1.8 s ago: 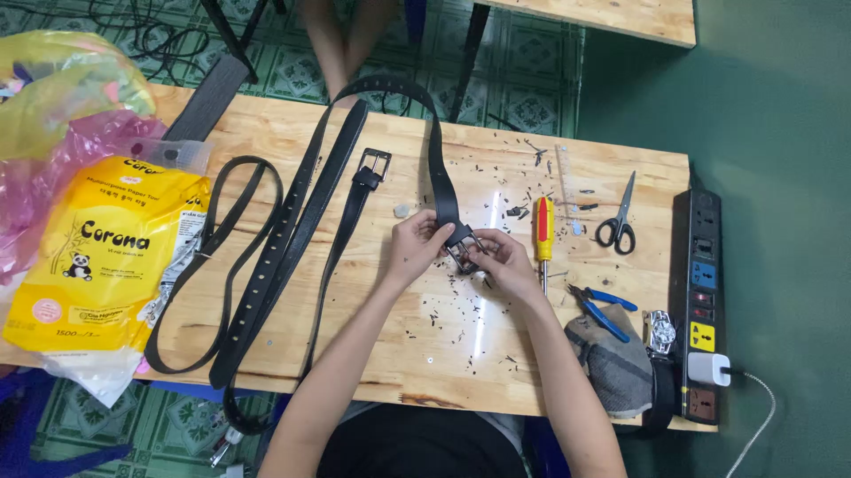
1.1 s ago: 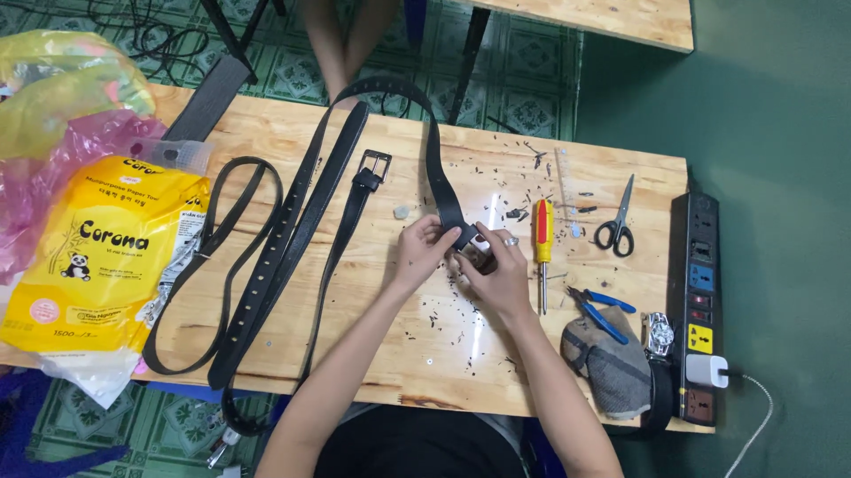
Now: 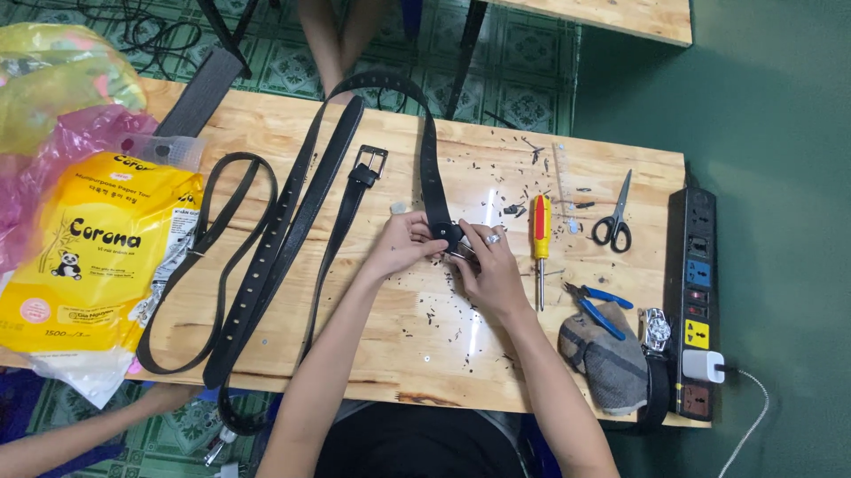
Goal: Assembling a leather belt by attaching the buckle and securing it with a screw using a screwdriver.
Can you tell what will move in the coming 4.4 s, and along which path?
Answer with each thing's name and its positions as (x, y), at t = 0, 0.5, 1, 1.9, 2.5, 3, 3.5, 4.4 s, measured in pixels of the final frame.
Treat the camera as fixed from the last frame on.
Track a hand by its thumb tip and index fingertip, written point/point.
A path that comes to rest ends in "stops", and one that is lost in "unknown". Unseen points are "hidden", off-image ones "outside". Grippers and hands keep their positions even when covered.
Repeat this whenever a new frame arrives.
left hand: (447, 246)/(443, 231) (449, 252)/(443, 230) (467, 248)/(455, 230) (455, 226)/(450, 219) (458, 230)/(450, 215) (450, 223)/(444, 214) (448, 218)/(444, 212) (450, 227)/(438, 207)
right hand: (452, 256)/(459, 221) (450, 255)/(462, 221) (458, 250)/(480, 214) (454, 260)/(473, 218) (454, 263)/(465, 228) (453, 263)/(463, 229) (454, 262)/(464, 227) (461, 256)/(478, 211)

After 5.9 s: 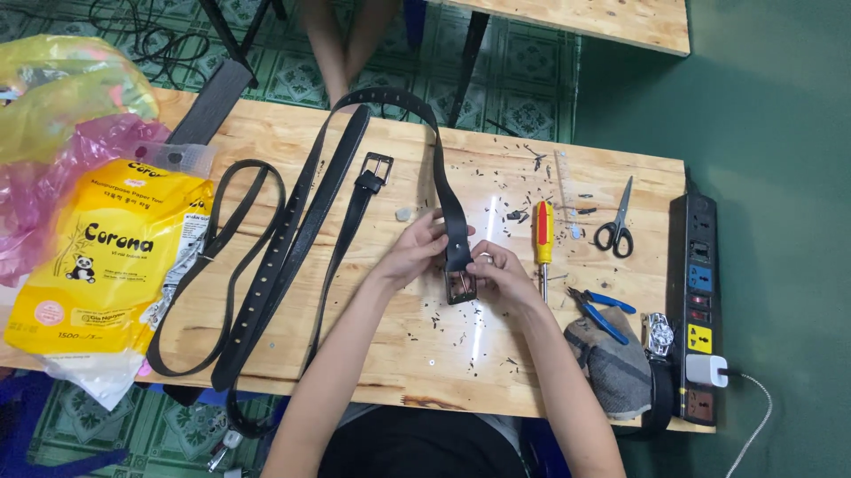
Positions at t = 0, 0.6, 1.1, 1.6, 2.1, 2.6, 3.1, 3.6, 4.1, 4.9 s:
black leather belt with double holes and metal buckle: (443, 187) (442, 184) (461, 186) (459, 185) (434, 188) (459, 180) (455, 179) (427, 181) stops
left hand: (452, 239)/(455, 211) (453, 237)/(456, 209) (468, 245)/(480, 219) (464, 243)/(478, 219) (444, 236)/(449, 209) (466, 232)/(469, 199) (457, 230)/(458, 198) (461, 235)/(465, 201) (467, 240)/(467, 213) (470, 232)/(462, 208)
right hand: (464, 269)/(467, 257) (460, 261)/(454, 251) (487, 269)/(480, 258) (488, 264)/(483, 258) (463, 261)/(459, 253) (480, 254)/(478, 246) (469, 267)/(474, 239) (460, 268)/(473, 237) (457, 255)/(479, 231) (461, 256)/(484, 229)

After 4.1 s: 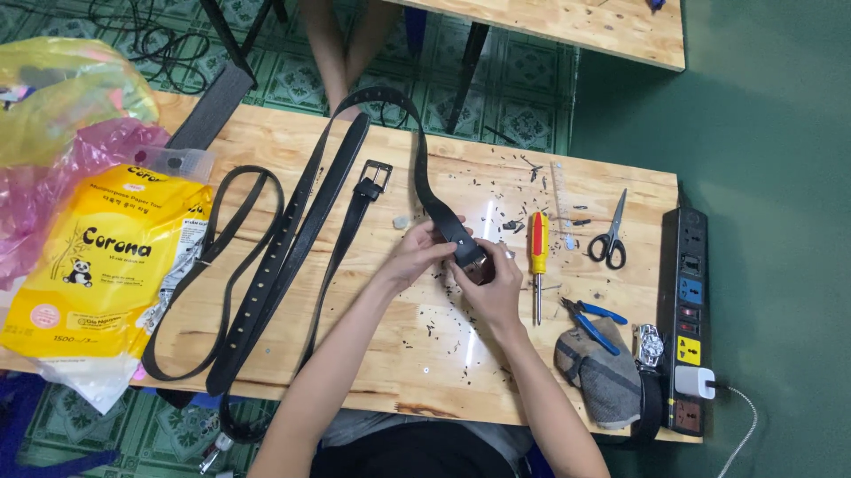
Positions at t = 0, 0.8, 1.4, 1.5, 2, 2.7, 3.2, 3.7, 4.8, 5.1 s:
black leather belt with double holes and metal buckle: (423, 189) (417, 188) (426, 184) (427, 184) (431, 186) (469, 200) stops
left hand: (461, 248)/(461, 220) (464, 240)/(456, 216) (456, 254)/(443, 207) (455, 255)/(442, 210) (456, 248)/(441, 206) (491, 300)/(482, 269) (496, 304)/(483, 264) (495, 303)/(481, 273) (502, 297)/(495, 265) (491, 284)/(487, 264)
right hand: (451, 262)/(473, 239) (454, 263)/(477, 237) (462, 265)/(485, 239) (461, 265)/(485, 241) (456, 266)/(480, 239) (550, 248)/(513, 257) (554, 247)/(514, 256) (558, 248)/(517, 259) (563, 265)/(527, 260) (560, 263)/(522, 256)

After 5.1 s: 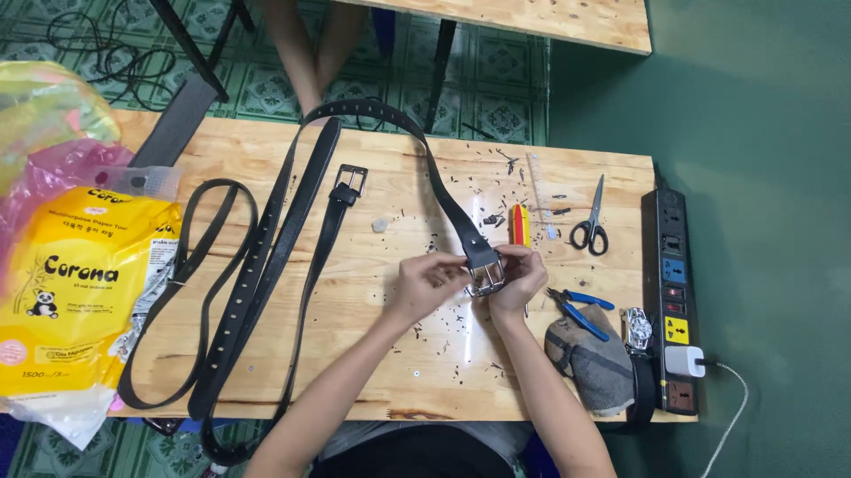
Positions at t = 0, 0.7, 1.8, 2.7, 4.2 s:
black leather belt with double holes and metal buckle: (444, 197) (450, 199) (405, 197) (375, 200) (427, 194)
yellow and red screwdriver: (520, 239) (520, 239) (520, 239) (520, 239) (535, 227)
left hand: (473, 282)/(467, 262) (435, 244)/(442, 233) (441, 251)/(443, 226) (426, 249)/(426, 222) (425, 233)/(437, 229)
right hand: (541, 255)/(503, 251) (458, 254)/(454, 254) (436, 263)/(464, 246) (429, 269)/(455, 244) (525, 230)/(548, 204)

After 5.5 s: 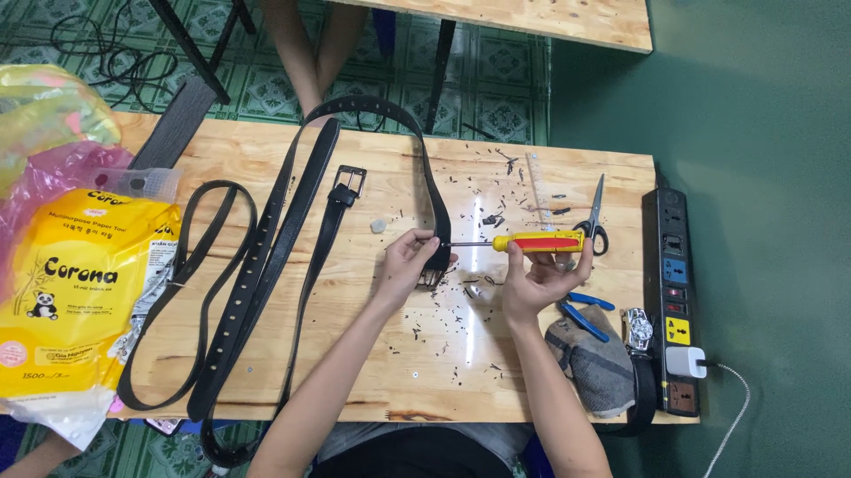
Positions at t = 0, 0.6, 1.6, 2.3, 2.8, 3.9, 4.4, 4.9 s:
black leather belt with double holes and metal buckle: (436, 199) (432, 196) (426, 191) stops
yellow and red screwdriver: (524, 242) (481, 239) (461, 221) (444, 222) (422, 224) (450, 224) (448, 216) (446, 226)
left hand: (442, 243)/(442, 236) (431, 235)/(431, 229) (429, 232)/(434, 224) (428, 231)/(432, 225) (418, 233)/(421, 227) (426, 231)/(431, 224) stops
right hand: (513, 248)/(592, 248) (468, 252)/(507, 237) (439, 219)/(462, 202) (439, 216)/(438, 184) (443, 222)/(429, 191) (437, 217)/(461, 198) (449, 218)/(469, 171) (440, 225)/(447, 203)

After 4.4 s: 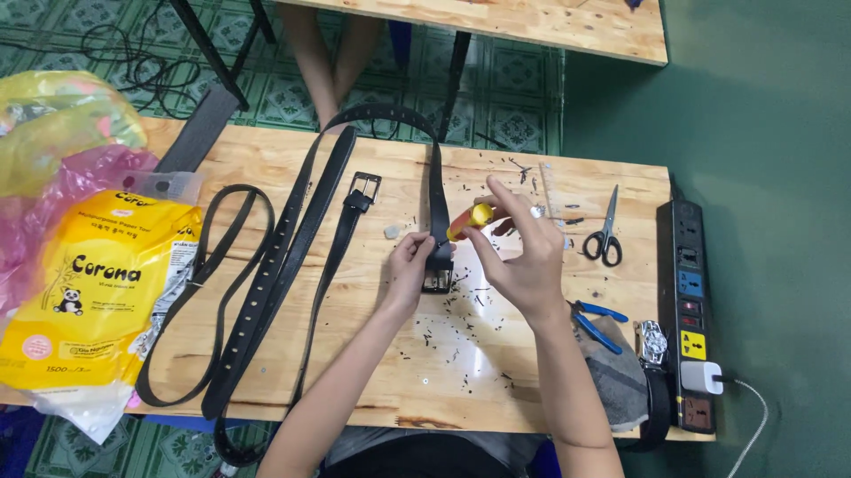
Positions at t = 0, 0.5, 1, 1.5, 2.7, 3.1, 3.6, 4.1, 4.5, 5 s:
yellow and red screwdriver: (468, 222) (466, 232) (470, 229) (461, 230) (476, 217) (469, 227) (464, 229) (466, 227) (472, 221) (462, 187)
left hand: (437, 240)/(439, 232) (442, 237)/(445, 230) (443, 238)/(445, 230) (438, 239)/(442, 231) (439, 249)/(434, 221) (455, 270)/(455, 233) (463, 276)/(456, 242) (461, 270)/(458, 245) (455, 256)/(454, 244) (456, 249)/(458, 247)
right hand: (468, 224)/(488, 178) (458, 232)/(466, 210) (462, 219)/(472, 203) (468, 233)/(452, 211) (465, 221)/(463, 200) (475, 223)/(467, 197) (453, 235)/(451, 207) (467, 250)/(463, 190) (455, 244)/(463, 218) (464, 262)/(477, 200)

